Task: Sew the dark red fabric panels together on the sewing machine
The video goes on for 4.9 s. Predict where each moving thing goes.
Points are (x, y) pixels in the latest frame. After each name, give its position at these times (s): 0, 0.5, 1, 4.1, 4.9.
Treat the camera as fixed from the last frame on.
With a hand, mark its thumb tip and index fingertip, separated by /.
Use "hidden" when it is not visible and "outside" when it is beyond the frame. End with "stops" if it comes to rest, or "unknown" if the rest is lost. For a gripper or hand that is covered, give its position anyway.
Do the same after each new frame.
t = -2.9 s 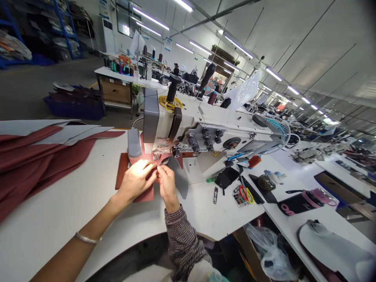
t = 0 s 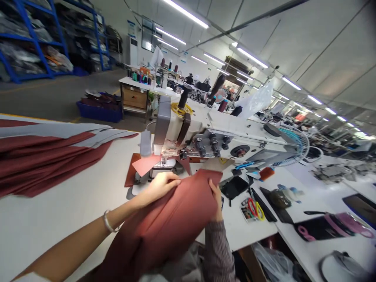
dark red fabric panel: (170, 219) (167, 206) (169, 205) (168, 196) (169, 184)
left hand: (179, 180)/(179, 184) (164, 165)/(157, 163) (164, 164)/(157, 163) (163, 178)/(165, 172) (163, 175)/(164, 173)
right hand: (207, 175)/(203, 172) (190, 162)/(190, 158) (189, 161)/(188, 156) (152, 171)/(154, 161) (154, 172)/(155, 164)

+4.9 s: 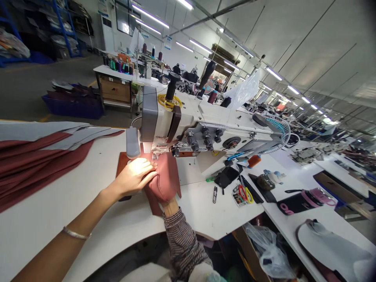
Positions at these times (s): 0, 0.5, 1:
dark red fabric panel: (163, 182) (163, 175) (154, 174)

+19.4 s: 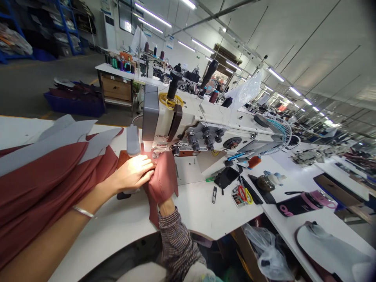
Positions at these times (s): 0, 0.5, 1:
dark red fabric panel: (161, 182) (160, 175) (153, 174)

